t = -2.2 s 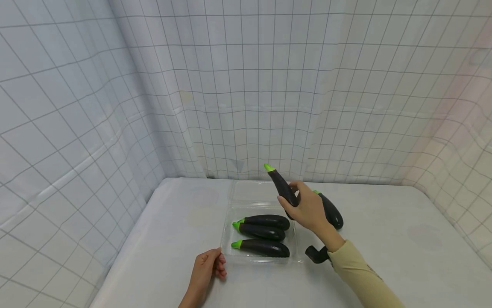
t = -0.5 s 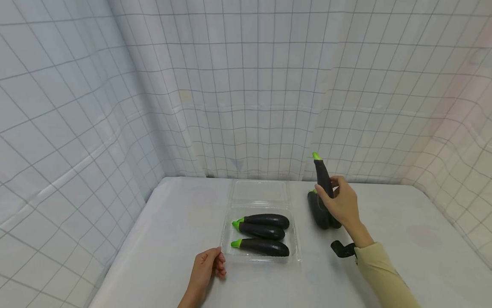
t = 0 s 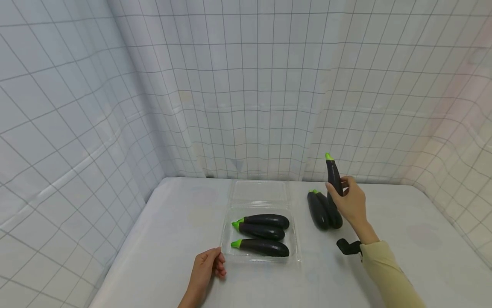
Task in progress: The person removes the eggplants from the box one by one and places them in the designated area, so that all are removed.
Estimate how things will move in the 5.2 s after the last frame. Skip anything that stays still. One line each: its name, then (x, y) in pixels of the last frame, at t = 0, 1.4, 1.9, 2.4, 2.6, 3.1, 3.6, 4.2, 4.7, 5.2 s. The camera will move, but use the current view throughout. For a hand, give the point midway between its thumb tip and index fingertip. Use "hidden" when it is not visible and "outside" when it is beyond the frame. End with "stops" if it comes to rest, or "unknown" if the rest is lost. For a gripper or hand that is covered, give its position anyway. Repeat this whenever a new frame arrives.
dark eggplant with green stem: (334, 180) (342, 196) (341, 200) (341, 203) stops
right hand: (326, 183) (334, 195) (332, 199) (332, 201) (332, 202) (333, 202) (333, 203) (334, 200) (330, 192) (318, 189)

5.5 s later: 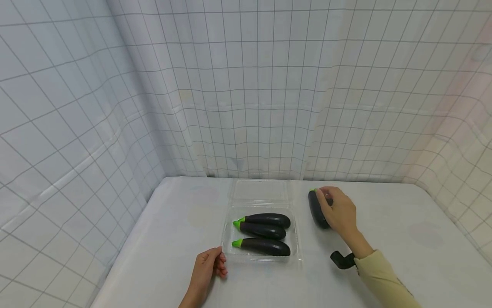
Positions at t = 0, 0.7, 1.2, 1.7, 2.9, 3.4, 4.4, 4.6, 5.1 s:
right hand: (311, 192) (288, 200) (273, 210) (263, 220) (253, 238) (254, 242) (252, 246) stops

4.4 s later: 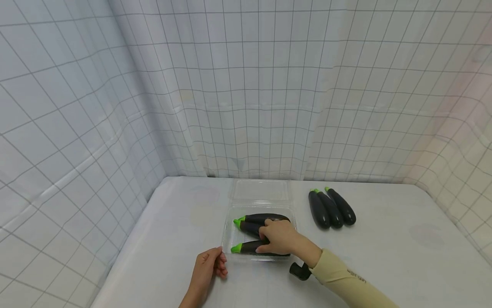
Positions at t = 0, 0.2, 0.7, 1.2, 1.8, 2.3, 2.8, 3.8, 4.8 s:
dark eggplant with green stem: (262, 247) (262, 247) (262, 247) (262, 247) (261, 246) (261, 244) (260, 243) (260, 236) (266, 230)
right hand: (253, 247) (253, 247) (252, 247) (252, 247) (253, 245) (253, 244) (253, 242) (252, 235) (255, 229)

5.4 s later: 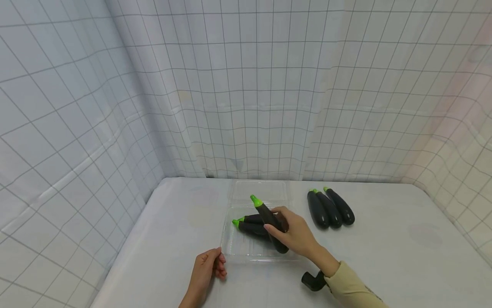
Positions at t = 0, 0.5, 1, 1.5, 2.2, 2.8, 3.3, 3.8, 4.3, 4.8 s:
dark eggplant with green stem: (271, 222) (280, 217) (292, 217) (304, 217) (313, 225) (319, 233) (325, 242) (329, 250) (333, 256) (334, 260)
right hand: (260, 220) (270, 214) (282, 212) (295, 213) (304, 222) (310, 227) (315, 235) (317, 243) (321, 249) (322, 251)

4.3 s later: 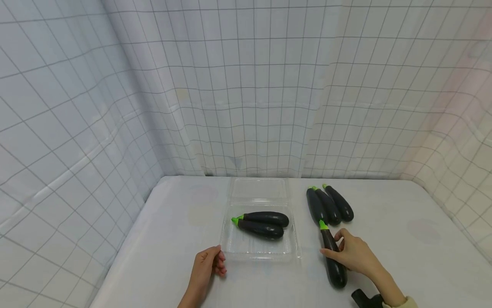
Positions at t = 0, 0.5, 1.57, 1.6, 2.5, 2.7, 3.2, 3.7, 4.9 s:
right hand: (320, 246) (322, 248) (322, 248) (322, 248) (323, 245) (323, 245) (325, 242) (325, 229) (272, 211)

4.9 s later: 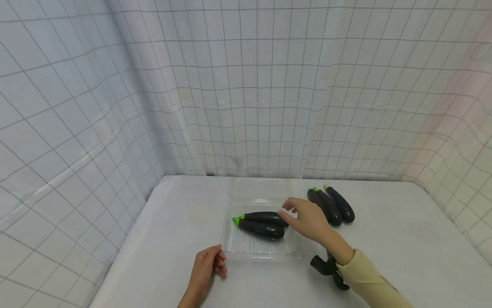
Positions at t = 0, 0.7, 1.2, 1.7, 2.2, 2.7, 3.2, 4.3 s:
right hand: (273, 211) (251, 218) (243, 224) (242, 227) (244, 227) (245, 229) stops

